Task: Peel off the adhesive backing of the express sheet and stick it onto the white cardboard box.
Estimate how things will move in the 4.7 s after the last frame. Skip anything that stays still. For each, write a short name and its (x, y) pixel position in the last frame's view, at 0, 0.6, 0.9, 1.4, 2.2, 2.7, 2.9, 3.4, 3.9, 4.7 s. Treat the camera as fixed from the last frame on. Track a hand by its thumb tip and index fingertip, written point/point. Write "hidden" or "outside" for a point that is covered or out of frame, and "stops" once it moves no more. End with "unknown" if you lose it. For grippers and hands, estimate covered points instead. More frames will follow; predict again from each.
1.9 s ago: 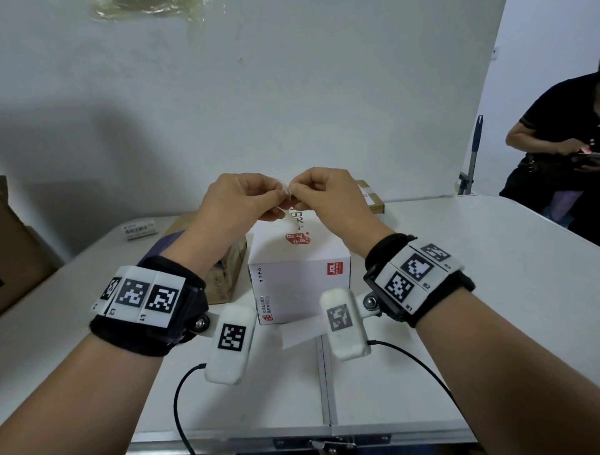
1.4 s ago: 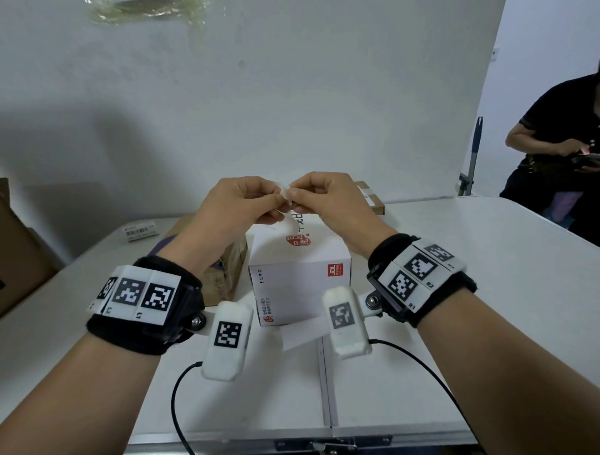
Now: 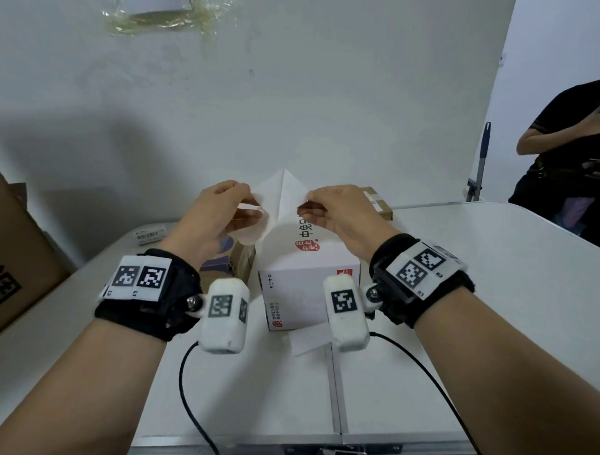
white express label: (295, 192) (267, 202) (277, 214) (293, 210) (303, 199) (294, 208) (296, 184) (299, 200) (303, 203) (307, 234)
white backing paper: (265, 199) (192, 210) (144, 201) hidden hidden hidden hidden (252, 308) hidden hidden
left hand: (248, 191)/(252, 195) (158, 213)/(160, 215) (139, 217)/(142, 221) (239, 264)/(235, 269) (296, 212)/(284, 201) (281, 204)/(278, 201) (278, 187)/(273, 187) (281, 190)/(277, 189) (282, 202)/(281, 201) (291, 232)/(289, 234)
right hand: (308, 198)/(303, 203) (300, 208)/(297, 210) (305, 204)/(301, 205) (318, 199)/(312, 198) (311, 200)/(304, 204) (309, 206)/(302, 213) (311, 194)/(304, 194) (315, 177)/(314, 168) (322, 186)/(314, 178) (320, 227)/(314, 222)

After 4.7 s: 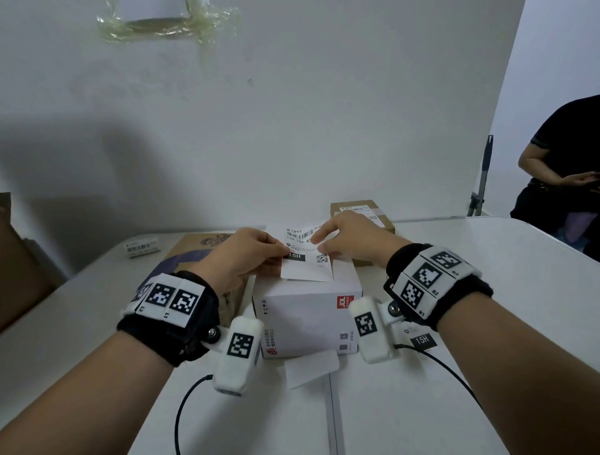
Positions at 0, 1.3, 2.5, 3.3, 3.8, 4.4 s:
white express label: (306, 254) (306, 260) (308, 262) (312, 279) (307, 285) (311, 276)
white cardboard box: (307, 300) (307, 300) (307, 300) (311, 319) stops
left hand: (289, 251)/(287, 254) (289, 259)/(284, 259) (281, 258)/(279, 245) (287, 277)/(268, 246) (286, 272)/(271, 251) (283, 273)/(275, 250)
right hand: (320, 247)/(313, 241) (320, 259)/(311, 246) (316, 228)/(316, 227) (288, 257)/(306, 239) (290, 266)/(300, 250) (314, 258)/(321, 240)

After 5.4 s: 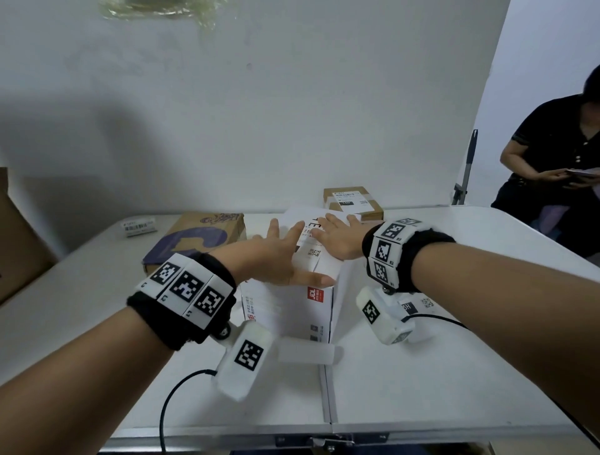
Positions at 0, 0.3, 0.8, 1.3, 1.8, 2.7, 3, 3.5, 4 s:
white express label: (310, 250) (301, 246) (296, 253) (300, 251) (304, 251) (303, 250) (298, 253) (315, 233) hidden
white cardboard box: (295, 286) (297, 284) (296, 284) (297, 285) (302, 284) (308, 282) (308, 284) (309, 282) (306, 270)
left hand: (332, 285)/(301, 221) (314, 270)/(280, 212) (299, 264)/(283, 241) (301, 272)/(270, 241) (301, 272)/(275, 250) (301, 291)/(274, 254) (303, 293)/(274, 248) (248, 257)/(269, 245) (300, 279)/(274, 242)
right hand: (323, 234)/(318, 222) (302, 221)/(304, 203) (282, 238)/(276, 223) (285, 230)/(288, 217) (299, 228)/(312, 212) (298, 235)/(305, 219) (297, 242)/(304, 224) (283, 264)/(285, 239) (284, 229)/(292, 215)

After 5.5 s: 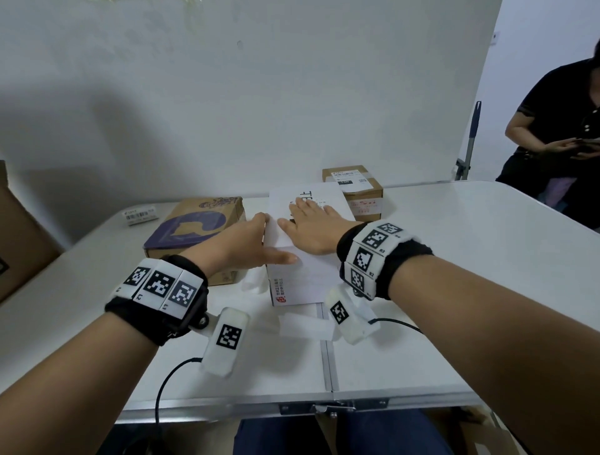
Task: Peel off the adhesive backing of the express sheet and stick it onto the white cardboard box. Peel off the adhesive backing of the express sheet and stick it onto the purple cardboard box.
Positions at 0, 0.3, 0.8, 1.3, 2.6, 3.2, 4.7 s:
white express label: (296, 216) (303, 216) (300, 212) (285, 187) (285, 172) stops
white backing paper: (255, 280) (255, 280) (255, 280) (255, 280) (255, 280) (262, 308) (265, 337)
white cardboard box: (307, 251) (312, 252) (309, 242) (288, 211) (289, 186) stops
purple and brown cardboard box: (195, 235) (195, 235) (195, 235) (195, 235) (203, 238) (212, 241) (295, 257)
left hand: (296, 259)/(269, 218) (298, 259)/(271, 221) (294, 251)/(264, 224) (279, 214)/(258, 215) (193, 221)/(190, 215) (210, 223)/(206, 215) (319, 217)/(319, 206)
right hand: (283, 221)/(294, 204) (309, 217)/(320, 199) (314, 199)/(330, 184) (282, 213)/(292, 191) (263, 242)/(256, 243) (272, 262)/(256, 278) (404, 281)/(384, 251)

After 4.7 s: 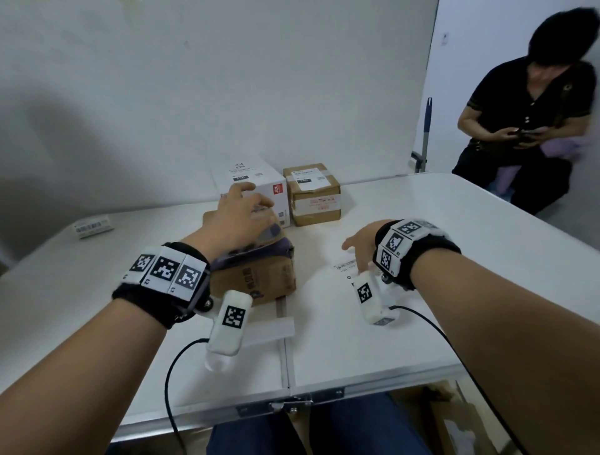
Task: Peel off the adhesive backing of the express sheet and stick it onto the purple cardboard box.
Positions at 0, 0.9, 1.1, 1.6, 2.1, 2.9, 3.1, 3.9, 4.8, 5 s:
white express label: (349, 267) (280, 202) (262, 188) (235, 196) (206, 208) (213, 215) (213, 216) (211, 221) (205, 221) (206, 221)
left hand: (272, 216)/(274, 205) (220, 178)/(228, 183) (206, 170)/(222, 182) (200, 184)/(200, 183) (199, 180)/(202, 179) (205, 181)/(209, 183) (205, 182)/(210, 183) (207, 181)/(211, 184) (218, 186)/(219, 192) (218, 187)/(220, 192)
right hand: (361, 274)/(343, 246) (289, 191)/(273, 171) (271, 172)/(250, 150) (247, 186)/(225, 167) (208, 177)/(208, 176) (212, 177)/(208, 178) (212, 177)/(210, 178) (215, 181)/(210, 180) (214, 177)/(221, 187) (226, 180)/(223, 186)

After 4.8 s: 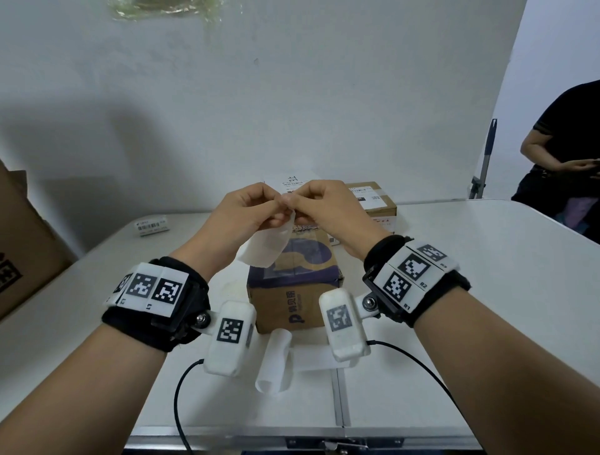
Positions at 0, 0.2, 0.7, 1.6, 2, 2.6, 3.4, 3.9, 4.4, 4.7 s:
white express label: (269, 236) (269, 236) (282, 232) (306, 209) (306, 205) (301, 211) (311, 176) (301, 201) (292, 222) (290, 220)
white backing paper: hidden hidden (283, 207) (225, 228) (209, 243) (222, 270) stops
left hand: (285, 203)/(285, 208) (285, 203)/(286, 208) (282, 205)/(285, 207) (190, 240)/(190, 236) (198, 251)/(197, 255) (226, 195)/(218, 195) (300, 199)/(298, 198) (273, 186)/(272, 192) (269, 210)/(269, 211) (269, 213)/(270, 200)
right hand: (283, 193)/(286, 203) (293, 197)/(289, 202) (303, 195)/(298, 202) (338, 201)/(331, 200) (334, 199)/(326, 195) (330, 200)/(321, 199) (331, 182)/(322, 183) (332, 179)/(332, 185) (312, 207)/(306, 184) (309, 208)/(305, 179)

